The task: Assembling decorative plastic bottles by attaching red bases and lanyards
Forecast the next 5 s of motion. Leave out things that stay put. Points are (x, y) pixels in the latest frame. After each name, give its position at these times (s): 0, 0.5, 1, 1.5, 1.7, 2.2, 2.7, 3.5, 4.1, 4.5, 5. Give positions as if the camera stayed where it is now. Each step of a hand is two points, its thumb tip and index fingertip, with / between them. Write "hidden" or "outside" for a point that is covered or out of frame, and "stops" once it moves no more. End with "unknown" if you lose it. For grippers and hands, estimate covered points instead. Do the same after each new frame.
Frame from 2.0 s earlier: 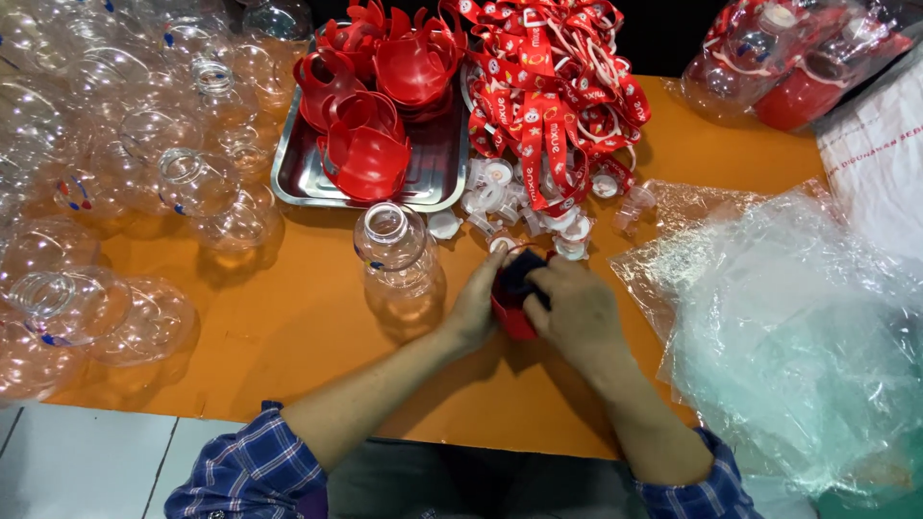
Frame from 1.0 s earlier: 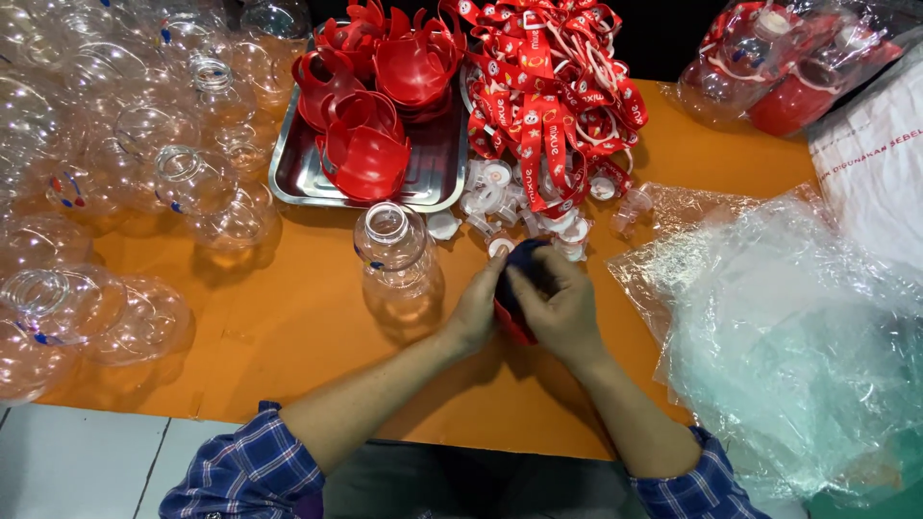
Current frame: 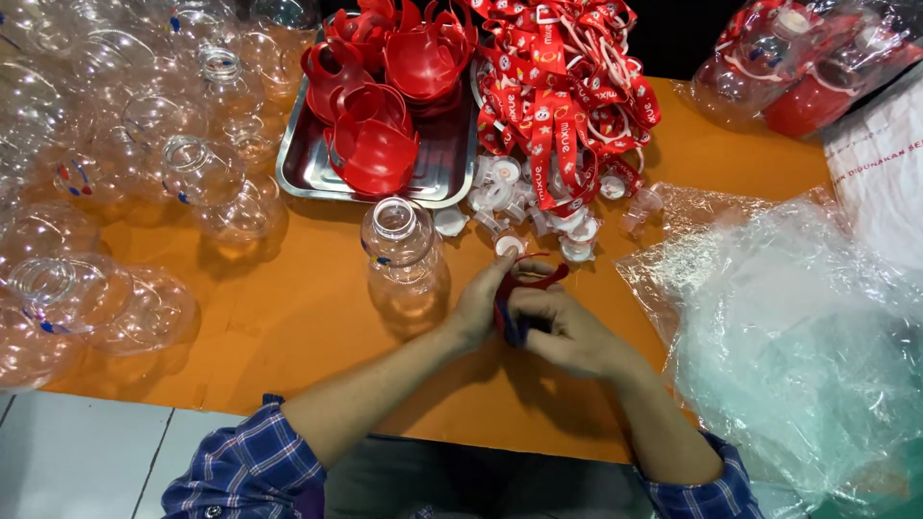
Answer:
red plastic bottle base: (519, 287) (517, 287) (538, 291) (536, 273) (535, 273) (522, 290) (521, 291) (519, 292) (525, 273) stops
navy blue cloth: (512, 314) (515, 299) (561, 269) (578, 255) (576, 259) (544, 271) (518, 281) (523, 274) (546, 249) (537, 249) (536, 247)
left hand: (518, 248)/(553, 265) (514, 248)/(546, 261) (516, 250)/(548, 257) (552, 291)/(551, 295) (551, 289)/(547, 299) (537, 302)/(529, 300) (547, 314)/(529, 319) (544, 303)/(527, 319) (523, 302)/(535, 281) (491, 275)/(508, 245) (439, 220)/(511, 255)
right hand: (515, 334)/(505, 339) (516, 325)/(502, 309) (541, 304)/(545, 278) (571, 258)/(566, 236) (575, 262)/(566, 240) (538, 297)/(529, 266) (525, 301)/(503, 268) (548, 293)/(523, 245) (551, 277)/(543, 230) stops

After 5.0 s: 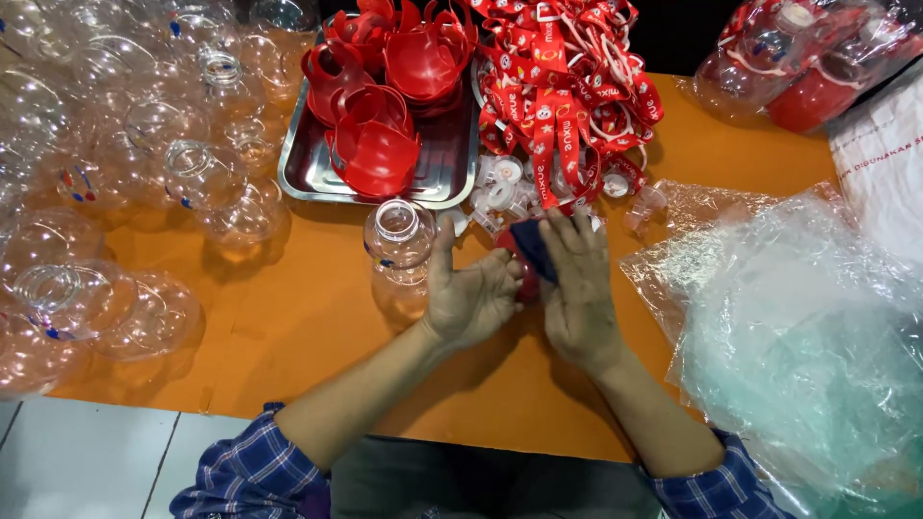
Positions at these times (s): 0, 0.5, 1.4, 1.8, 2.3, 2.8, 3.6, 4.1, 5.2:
red plastic bottle base: (521, 268) (526, 284) (526, 264) (531, 262) (529, 266) (529, 273) (514, 256) (521, 238) (522, 234)
navy blue cloth: (534, 248) (527, 260) (551, 241) (561, 237) (558, 234) (546, 244) (511, 270) stops
left hand: (435, 223)/(508, 257) (442, 225)/(524, 246) (497, 283)/(494, 261) (486, 289)/(534, 259) (503, 293)/(542, 253) (499, 295)/(541, 256) (464, 273)/(512, 241) (455, 261)/(501, 236) (423, 213)/(522, 228)
right hand: (542, 280)/(535, 227) (537, 285)/(527, 236) (555, 270)/(552, 218) (560, 262)/(562, 212) (560, 259)/(557, 214) (550, 266)/(544, 219) (516, 289)/(499, 248) (499, 305)/(484, 258) (512, 301)/(506, 259)

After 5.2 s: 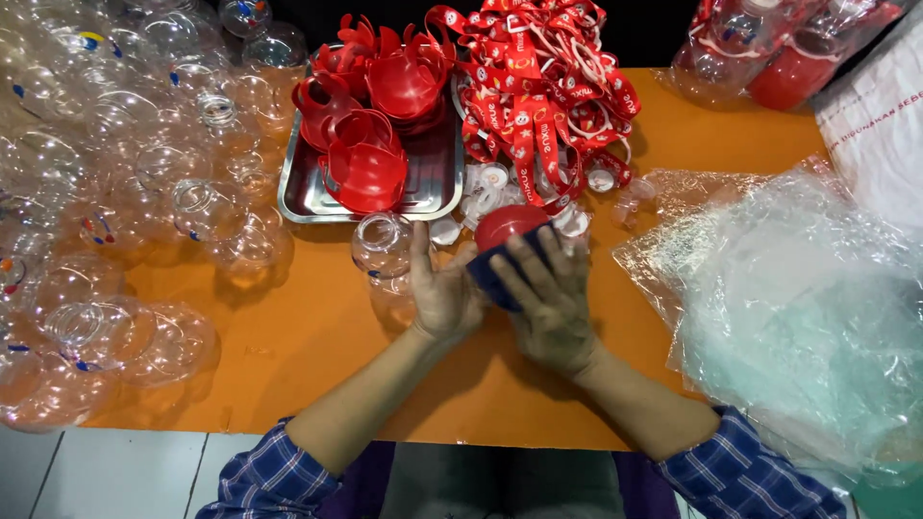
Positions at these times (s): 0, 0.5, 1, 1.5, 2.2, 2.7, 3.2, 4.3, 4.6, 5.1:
red plastic bottle base: (508, 231) (514, 252) (521, 288) (543, 268) (524, 266) (511, 263) (540, 285) (538, 282) (523, 295) (511, 298)
navy blue cloth: (505, 271) (505, 274) (557, 271) (593, 245) (534, 269) (531, 261) (566, 241) (584, 260) (548, 272) (520, 298)
left hand: (412, 218)/(507, 225) (464, 268)/(524, 259) (546, 311)/(526, 300) (546, 292)/(540, 266) (537, 335)/(533, 326) (518, 287)/(529, 279) (527, 295)/(542, 271) (532, 282)/(531, 237) (500, 266)/(524, 245) (489, 260)/(521, 240)
right hand: (507, 297)/(496, 256) (508, 294)/(489, 254) (544, 272)/(544, 285) (597, 241)/(565, 257) (526, 280)/(506, 246) (525, 280)/(508, 239) (571, 240)/(537, 226) (584, 257)/(582, 246) (543, 262)/(550, 249) (519, 303)/(515, 290)

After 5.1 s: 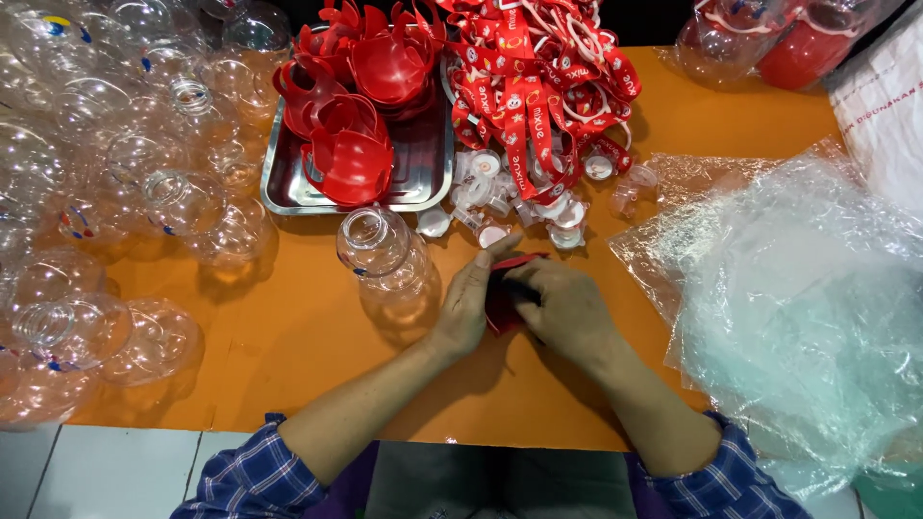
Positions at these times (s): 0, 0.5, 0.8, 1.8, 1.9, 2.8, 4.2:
red plastic bottle base: (503, 293) (501, 290) (507, 305) (501, 270) (495, 279) (505, 305) (504, 281)
navy blue cloth: (513, 293) (502, 296) (508, 281) (491, 308) (495, 313) (505, 266) (500, 310)
right hand: (512, 297)/(508, 284) (497, 297)/(494, 284) (508, 264)/(517, 257) (499, 313)/(478, 317) (504, 312)/(477, 311) (509, 263)/(511, 257) (512, 320)/(505, 318)

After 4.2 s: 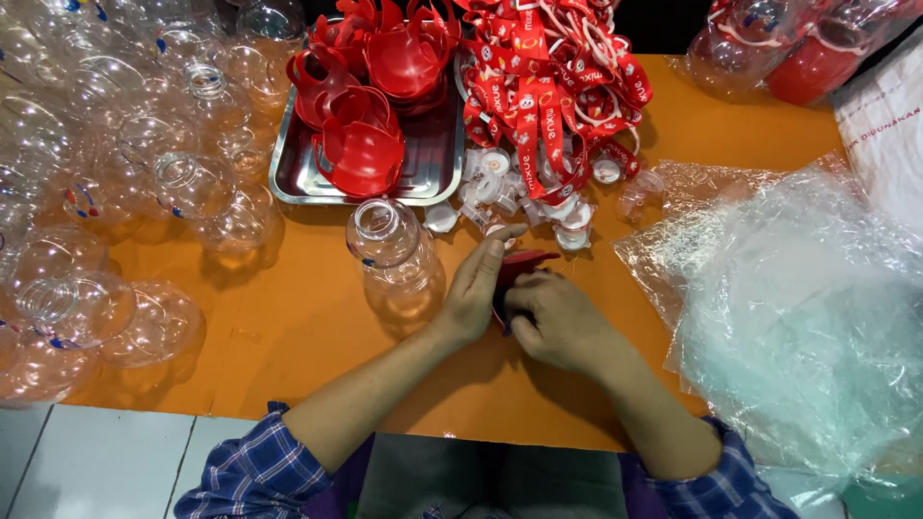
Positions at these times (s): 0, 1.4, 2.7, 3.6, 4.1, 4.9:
red plastic bottle base: (513, 277) (506, 280) (494, 287) (461, 298) stops
navy blue cloth: (506, 306) (517, 361) (529, 330) stops
clear snowman-shaped plastic bottle: (394, 259) (394, 259) (394, 259) (405, 259) (411, 269) (454, 284)
left hand: (501, 245)/(531, 229) (485, 247)/(500, 212) (469, 257)/(485, 216) (426, 278)/(382, 219) (443, 288)/(417, 251) (467, 313)/(440, 233)
right hand: (518, 316)/(510, 314) (529, 357)/(517, 338) unknown

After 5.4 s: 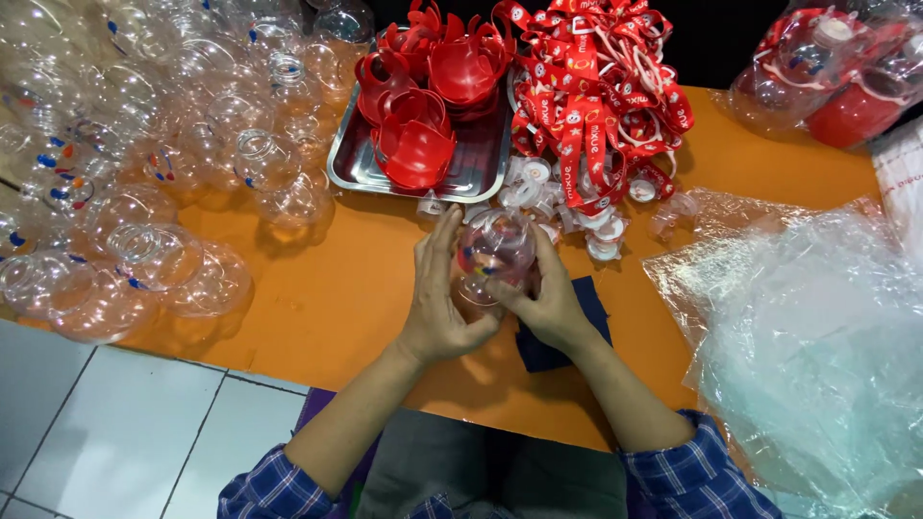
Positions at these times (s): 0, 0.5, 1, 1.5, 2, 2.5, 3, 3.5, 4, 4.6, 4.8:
red plastic bottle base: (493, 257) (476, 252) (475, 249) (469, 252) (465, 258) (461, 262) (460, 259) (466, 249) stops
clear snowman-shaped plastic bottle: (493, 257) (473, 244) (474, 246) (470, 241) (467, 245) (465, 251) stops
red lanyard with pink ring: hidden hidden hidden hidden hidden hidden hidden hidden (648, 88) (680, 29) (721, 6)
left hand: (497, 309)/(460, 214) (506, 294)/(452, 219) (499, 290)/(453, 228) (469, 261)/(449, 227) (465, 267)/(443, 222) (492, 277)/(440, 218) (480, 279)/(435, 216) (481, 224)/(474, 183) (553, 133)/(546, 104) (581, 124)/(580, 84) (660, 79)/outside
right hand: (484, 288)/(512, 214) (503, 261)/(504, 220) (499, 268)/(511, 218) (510, 252)/(512, 237) (503, 253)/(494, 238) (499, 270)/(506, 246) (531, 250)/(530, 242) (550, 217)/(554, 211) (647, 103)/(660, 89) (737, 12)/(719, 21) outside

